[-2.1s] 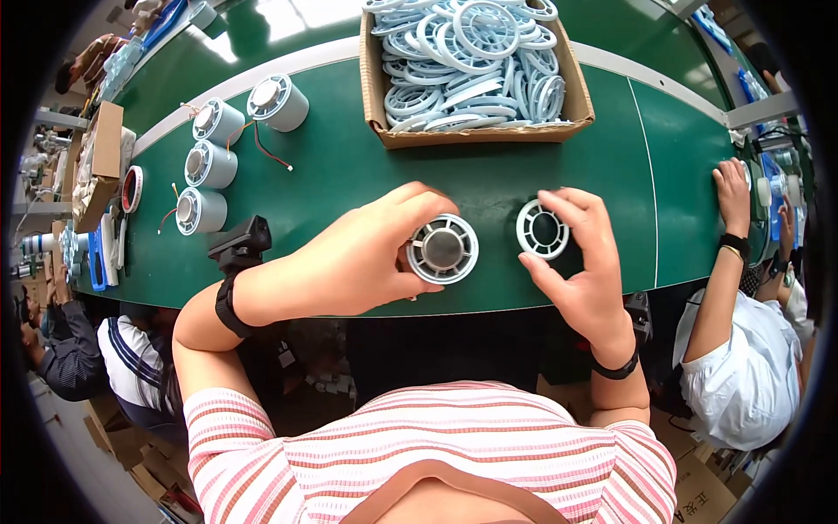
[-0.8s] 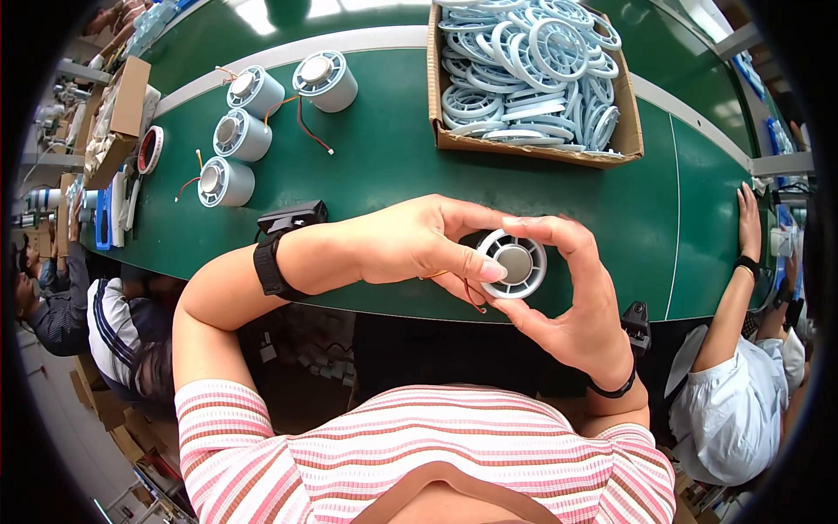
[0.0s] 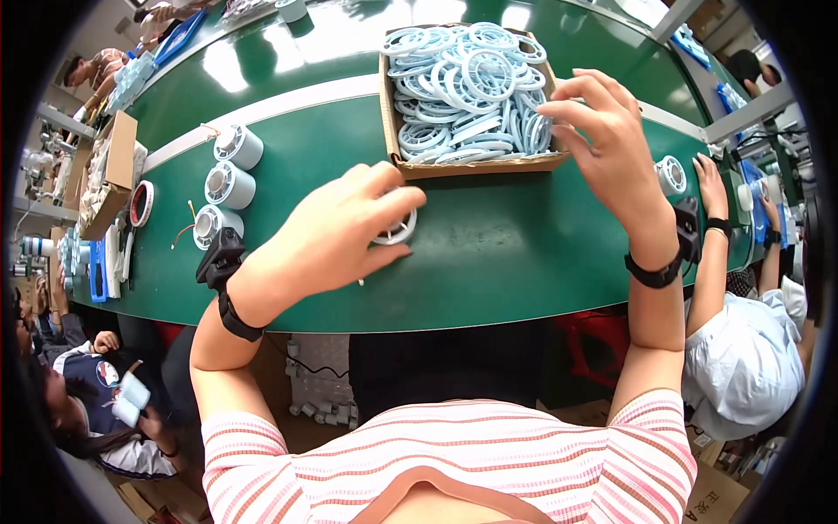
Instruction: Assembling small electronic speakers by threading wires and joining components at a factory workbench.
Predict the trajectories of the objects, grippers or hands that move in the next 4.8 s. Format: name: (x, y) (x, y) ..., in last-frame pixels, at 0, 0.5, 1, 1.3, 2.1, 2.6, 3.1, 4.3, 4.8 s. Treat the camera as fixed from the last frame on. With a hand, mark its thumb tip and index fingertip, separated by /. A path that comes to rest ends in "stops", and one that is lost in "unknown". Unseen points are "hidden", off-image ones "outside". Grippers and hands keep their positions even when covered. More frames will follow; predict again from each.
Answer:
light blue cylindrical speaker housing: (394, 224) (427, 241) (436, 240) (437, 239) (463, 260) (468, 262) (466, 267) (692, 188) (692, 188)
light blue spoked ring cover: hidden (530, 218) (524, 241) (522, 241) (465, 260) (472, 265) (473, 268) hidden hidden
light blue cylindrical speaker housing: (216, 227) (216, 227) (216, 227) (216, 227) (216, 227) (216, 227) (216, 227) (432, 250) (437, 246)
light blue spoked ring cover: hidden hidden hidden hidden hidden hidden hidden (523, 164) (519, 243)
left hand: (395, 240)/(407, 193) (432, 276)/(445, 212) (440, 277)/(453, 208) (438, 277)/(449, 217) (459, 293)/(477, 229) (457, 290)/(480, 237) (457, 277)/(469, 242) (452, 288)/(444, 214) (439, 287)/(453, 221)
right hand: (572, 123)/(558, 107) (556, 230)/(551, 215) (516, 264)/(542, 200) (515, 264)/(552, 195) (472, 294)/(475, 196) (483, 300)/(475, 225) (486, 288)/(460, 239) (545, 178)/(523, 157) (525, 272)/(529, 210)

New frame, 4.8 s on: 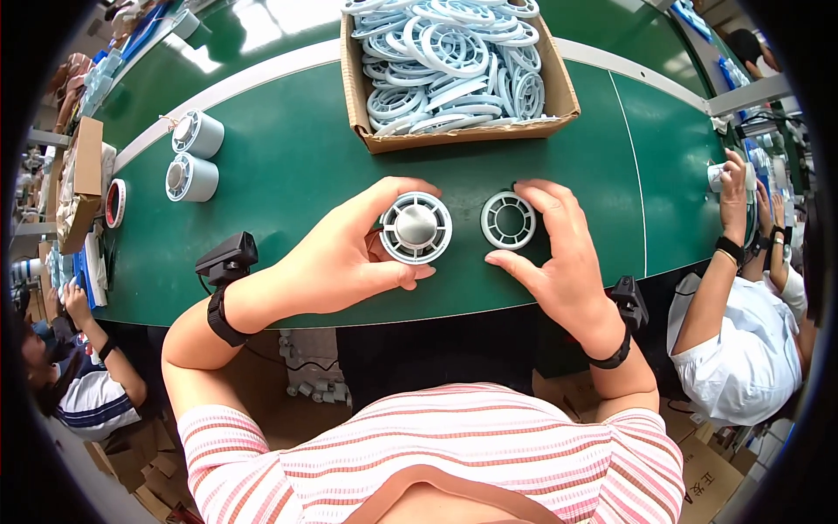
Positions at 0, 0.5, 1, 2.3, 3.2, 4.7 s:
light blue cylindrical speaker housing: (415, 227) (427, 233) (440, 261) (441, 280) (456, 267) hidden
light blue spoked ring cover: (508, 220) (514, 219) (437, 261) (441, 280) (456, 267) hidden
light blue cylindrical speaker housing: (191, 178) (191, 178) (191, 178) (191, 178) (191, 178) (361, 218)
left hand: (419, 272)/(433, 197) (423, 279)/(437, 202) (426, 294)/(454, 229) (425, 313)/(459, 256) (441, 289)/(471, 236) (383, 243)/(359, 179)
right hand: (515, 251)/(519, 183) (509, 244)/(527, 173) (457, 294)/(425, 207) (460, 312)/(423, 242) (452, 317)/(461, 222) (486, 33)/outside

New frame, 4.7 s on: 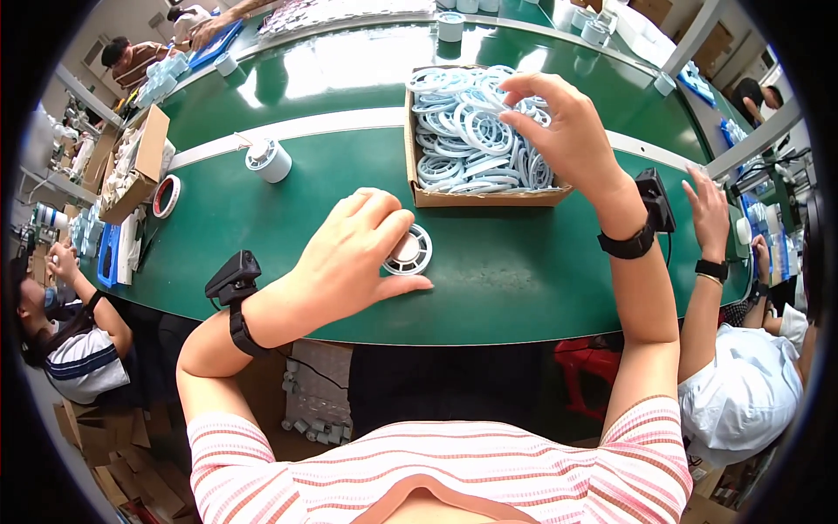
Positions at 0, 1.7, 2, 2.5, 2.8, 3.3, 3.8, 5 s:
light blue cylindrical speaker housing: (407, 249) (465, 270) (466, 268) (609, 207) (639, 198) (639, 198) hidden hidden
light blue spoked ring cover: (522, 107) (466, 269) (466, 267) (618, 202) (642, 198) hidden hidden hidden
light blue cylindrical speaker housing: (268, 160) (268, 160) (268, 160) (264, 157) (362, 206) (426, 248) (454, 274) (465, 281)
light blue spoked ring cover: hidden hidden hidden hidden (541, 133) (519, 260) (521, 272) (465, 282)
left hand: (417, 274)/(408, 221) (458, 294)/(479, 255) (462, 285)/(479, 258) (271, 168)/(272, 127) (361, 226)/(356, 173) (439, 279)/(439, 224) (445, 313)/(464, 260) (458, 288)/(475, 262)
right hand: (509, 119)/(508, 89) (464, 311)/(470, 243) (467, 303)/(457, 246) (606, 214)/(615, 177) (554, 152)/(564, 135) (514, 282)/(530, 264) (508, 307)/(521, 247) (455, 317)/(470, 254)

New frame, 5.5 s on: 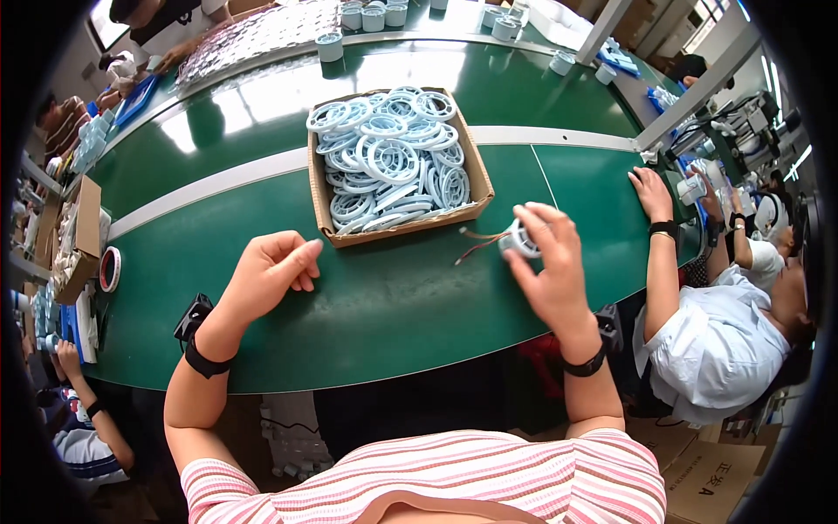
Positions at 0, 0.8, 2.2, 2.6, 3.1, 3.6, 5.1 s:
light blue cylindrical speaker housing: (521, 238) (594, 174) hidden hidden hidden hidden hidden
light blue housing with orange wire: (330, 47) (330, 47) (275, 93) (266, 176) (295, 173) stops
light blue housing with orange wire: hidden hidden (106, 196) (106, 196) (106, 196) (155, 188) (260, 180)
left hand: (320, 253)/(317, 265) (283, 161)/(293, 177) (327, 178)/(328, 201) (348, 197)/(345, 204) (360, 192)/(359, 194) (351, 197)/(351, 195) (200, 145)/(211, 170)
right hand: (517, 253)/(521, 211) (553, 209)/(566, 180) (299, 95)/(273, 77) (281, 174)/(257, 154) (163, 173)/(145, 153) (186, 181)/(175, 168) (517, 120)/(525, 110)

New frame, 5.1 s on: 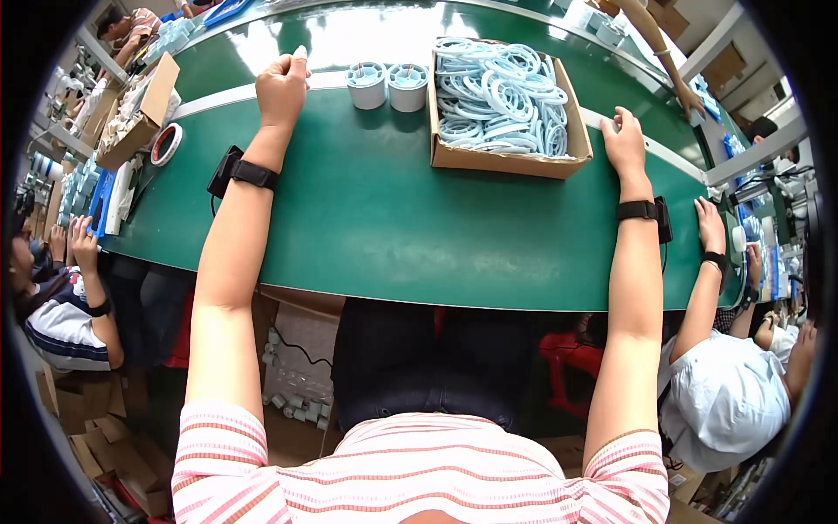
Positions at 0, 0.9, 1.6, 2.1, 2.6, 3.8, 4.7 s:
light blue housing with orange wire: (367, 85) (367, 85) (367, 85) (367, 85) (367, 85) (367, 85) (485, 275)
left hand: (302, 48)/(305, 75) (292, 59)/(299, 79) (287, 20)/(267, 30) (291, 1)/(277, 1) (274, 1)/(277, 4) (331, 90)/(326, 86) (460, 269)/(463, 252)
right hand: (604, 115)/(612, 110) (593, 121)/(593, 113) (594, 146)/(594, 139) (597, 153)/(596, 140) (593, 154)/(595, 140) (637, 117)/(637, 106) (454, 294)/(477, 221)

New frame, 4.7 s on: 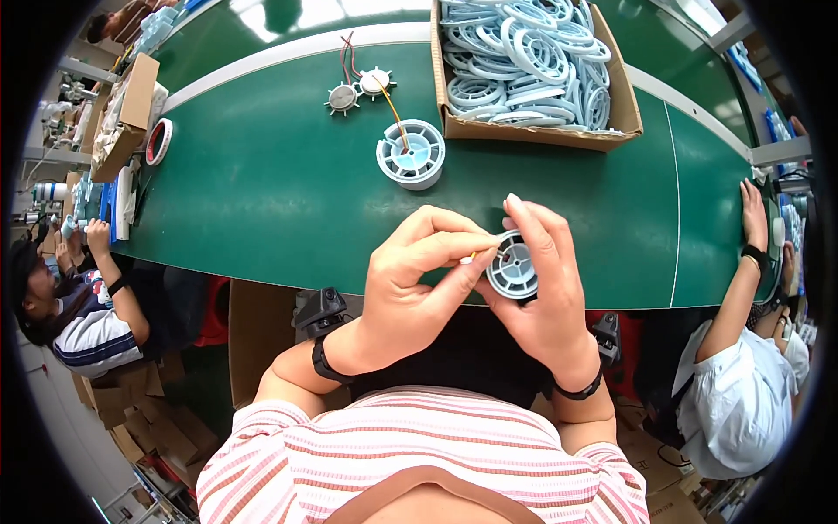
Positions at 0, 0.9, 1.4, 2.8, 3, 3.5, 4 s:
round metal-faced driver with wires: (343, 97) (343, 98) (353, 129) (553, 257) (538, 266) (529, 267) (531, 264)
left hand: (485, 263)/(489, 243) (354, 109)/(342, 95) (352, 153)/(339, 98) (500, 259)/(524, 245) (489, 244)/(503, 231) (490, 261)/(478, 258) (489, 264)/(476, 260)
right hand: (479, 284)/(506, 206) (492, 271)/(498, 244) (482, 295)/(509, 228) (546, 289)/(563, 252) (541, 293)/(549, 255) (536, 296)/(535, 256) (534, 303)/(539, 266)

